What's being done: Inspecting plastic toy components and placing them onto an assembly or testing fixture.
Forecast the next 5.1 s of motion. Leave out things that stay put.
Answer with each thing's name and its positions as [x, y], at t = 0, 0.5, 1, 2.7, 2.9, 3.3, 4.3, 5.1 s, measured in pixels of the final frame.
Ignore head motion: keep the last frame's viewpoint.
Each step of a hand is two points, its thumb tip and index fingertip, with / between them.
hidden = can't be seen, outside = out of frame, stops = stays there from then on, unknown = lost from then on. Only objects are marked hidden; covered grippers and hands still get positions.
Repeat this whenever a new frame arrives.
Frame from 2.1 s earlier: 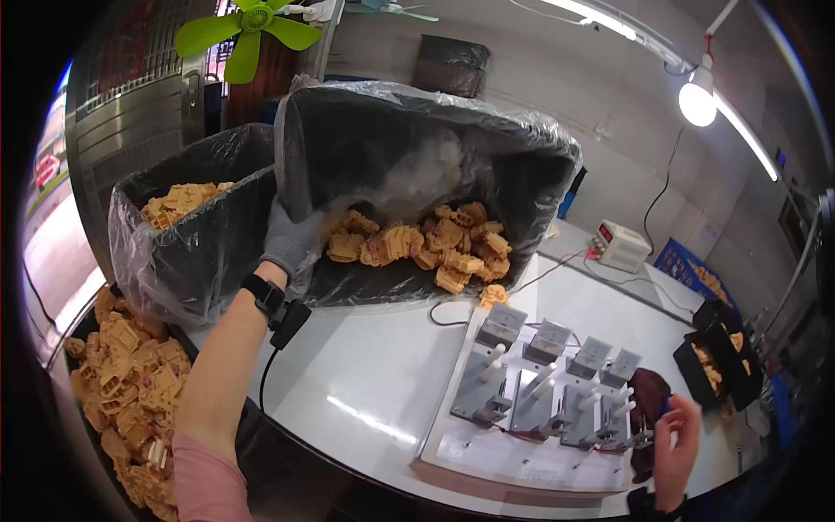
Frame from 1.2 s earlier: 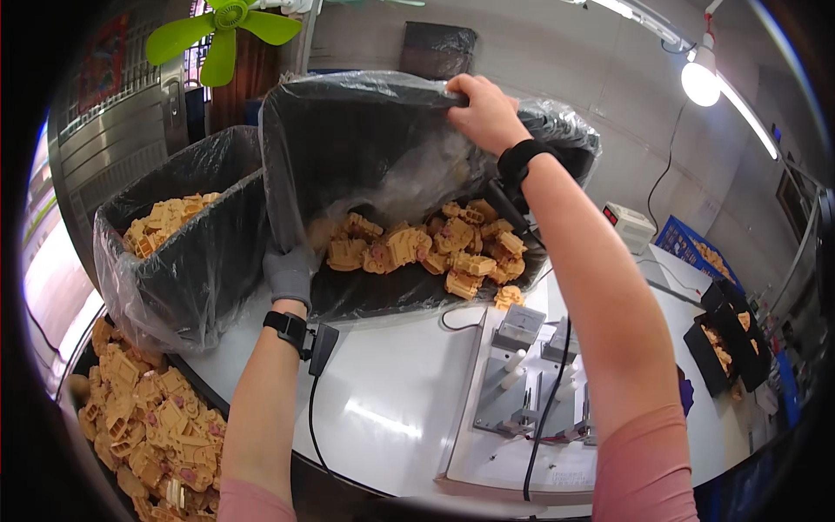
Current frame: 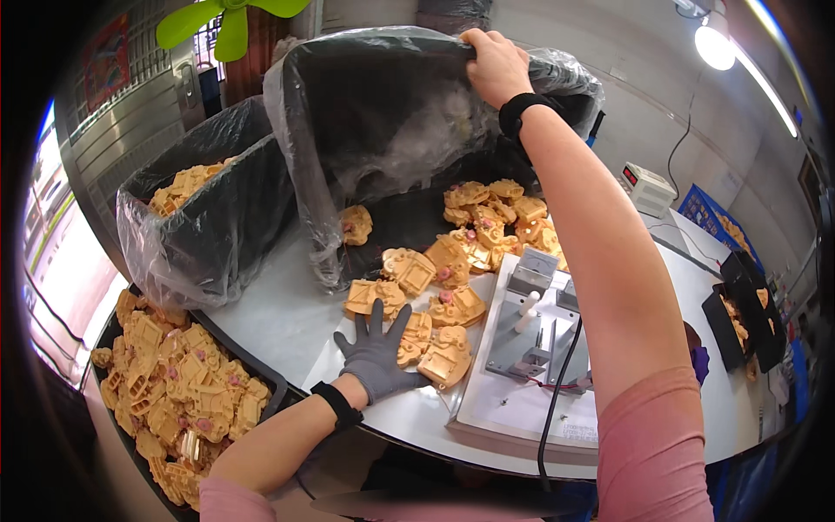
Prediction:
black bin with plastic liner: [417, 150] [437, 148] stops
orange plastic toy gearbox: [412, 337] [412, 337] [379, 333] [469, 298] [524, 289] [540, 320] stops
orange plastic toy gearbox: [445, 356] [445, 356] [445, 356] [445, 356] [445, 356] [445, 356] [421, 349] [536, 406]
left hand: [430, 383]/[403, 310] [424, 366]/[401, 311] [362, 354]/[360, 315] [448, 328]/[445, 269] [485, 303]/[509, 258] [504, 348]/[542, 307] [402, 367]/[404, 330] [504, 414]/[499, 396]
right hand: [471, 59]/[463, 37] [555, 155]/[552, 84] [552, 480]/[554, 463] [501, 405]/[511, 372] [500, 407]/[511, 374] [501, 410]/[514, 373] [515, 406]/[531, 380] [554, 432]/[550, 404]

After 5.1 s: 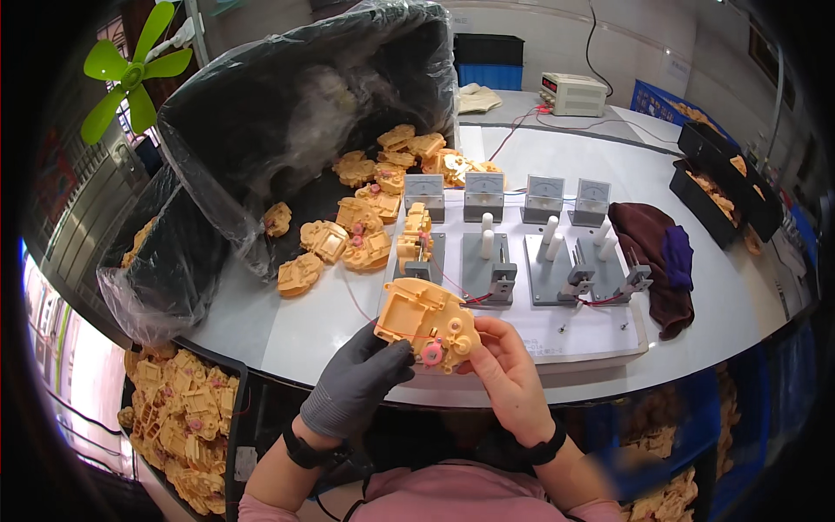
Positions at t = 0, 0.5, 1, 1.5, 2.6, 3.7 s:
orange plastic toy gearbox: [427, 324] [382, 323] [368, 285] [430, 244] [490, 226] [489, 239]
orange plastic toy gearbox: [300, 274] [300, 274] [300, 274] hidden hidden [317, 284]
left hand: [401, 339]/[409, 326] [397, 356]/[408, 324] [348, 280]/[402, 285] [398, 264]/[410, 223] [498, 236]/[476, 198] [325, 305]/[326, 264]
right hand: [471, 351]/[465, 322] [416, 375]/[429, 332] [477, 325]/[489, 297] [484, 312]/[502, 279] [480, 324]/[494, 295] [499, 326]/[508, 311]

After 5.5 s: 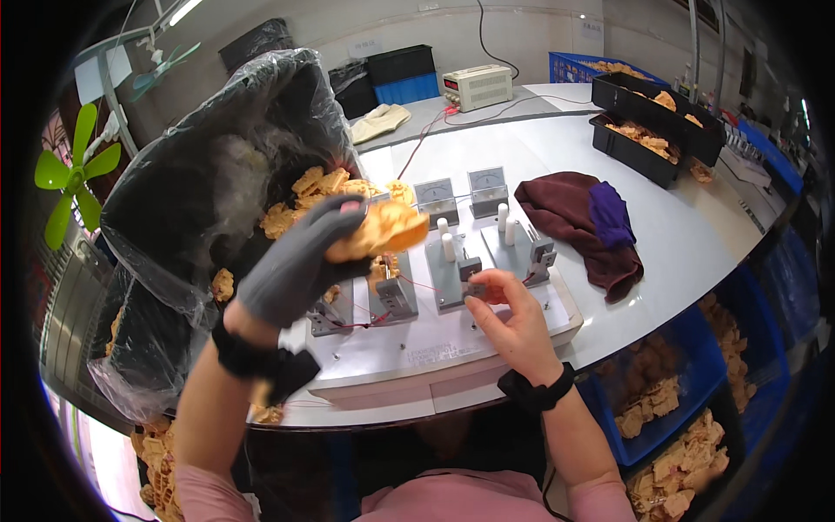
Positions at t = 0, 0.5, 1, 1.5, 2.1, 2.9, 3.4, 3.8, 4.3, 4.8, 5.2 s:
orange plastic toy gearbox: [381, 231] [440, 228] [444, 245] stops
orange plastic toy gearbox: [266, 403] [266, 403] [264, 386] [264, 376] [247, 325] stops
left hand: [363, 227]/[367, 205] [447, 237]/[435, 209] [376, 329]/[375, 270] [269, 402]/[271, 378] [314, 404]/[303, 375] [329, 377]/[327, 366] [345, 366]/[343, 353] [340, 362]/[338, 351] [296, 344]/[298, 329] [244, 314]/[245, 296] [245, 317]/[237, 298]
right hand: [471, 304]/[477, 280] [470, 311]/[478, 292] [495, 300]/[510, 272] [506, 299]/[509, 282] [507, 319]/[506, 311] [477, 335]/[476, 329] [501, 321]/[499, 315] [495, 323]/[494, 316] [474, 368]/[469, 348] [316, 464]/[326, 463] [311, 460]/[330, 470]

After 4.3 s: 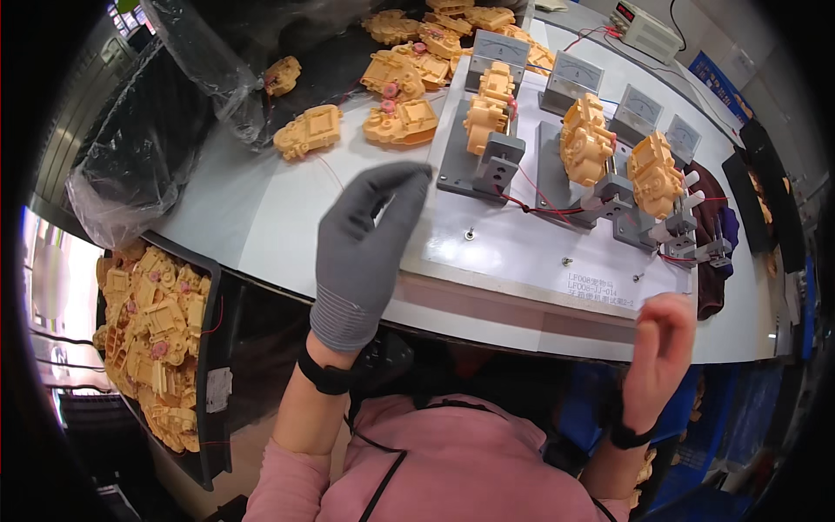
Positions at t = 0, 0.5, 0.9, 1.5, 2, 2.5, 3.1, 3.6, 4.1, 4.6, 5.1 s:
left hand: [420, 188]/[425, 166] [360, 104]/[371, 77] [365, 109]/[360, 72] [327, 154]/[330, 120] [383, 198]/[395, 173] [426, 229]/[433, 209] [429, 259]/[431, 234] [435, 260]/[435, 232] [439, 256]/[441, 237] stops
right hand: [624, 325]/[636, 303] [366, 381]/[364, 368] [367, 379]/[372, 384] [675, 263]/[632, 266] [730, 289]/[705, 283] [660, 281]/[656, 269] [623, 289]/[626, 278] stops

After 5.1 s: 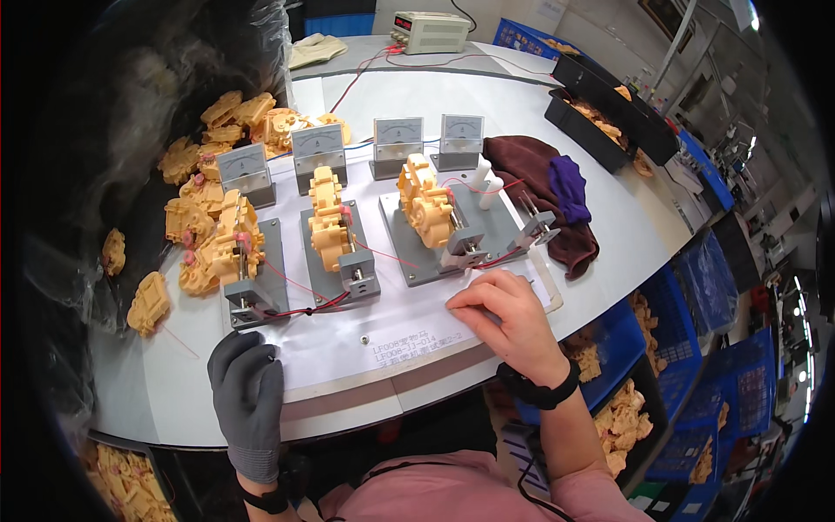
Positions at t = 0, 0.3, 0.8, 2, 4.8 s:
right hand: [462, 313]/[458, 303] [460, 313]/[459, 305] [458, 323]/[457, 305] [373, 338]/[374, 331] [371, 338]/[375, 330]

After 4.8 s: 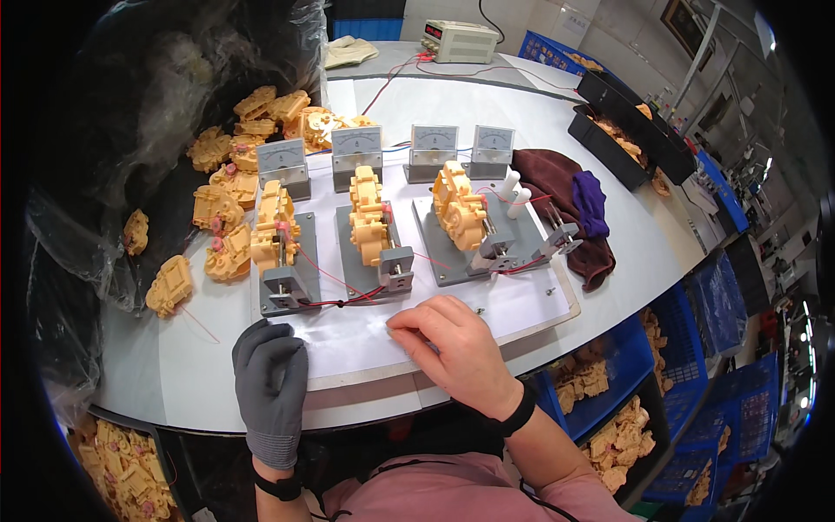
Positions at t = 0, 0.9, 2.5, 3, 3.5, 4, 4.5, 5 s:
right hand: [399, 334]/[403, 326] [399, 339]/[401, 331] [467, 293]/[469, 296] unknown

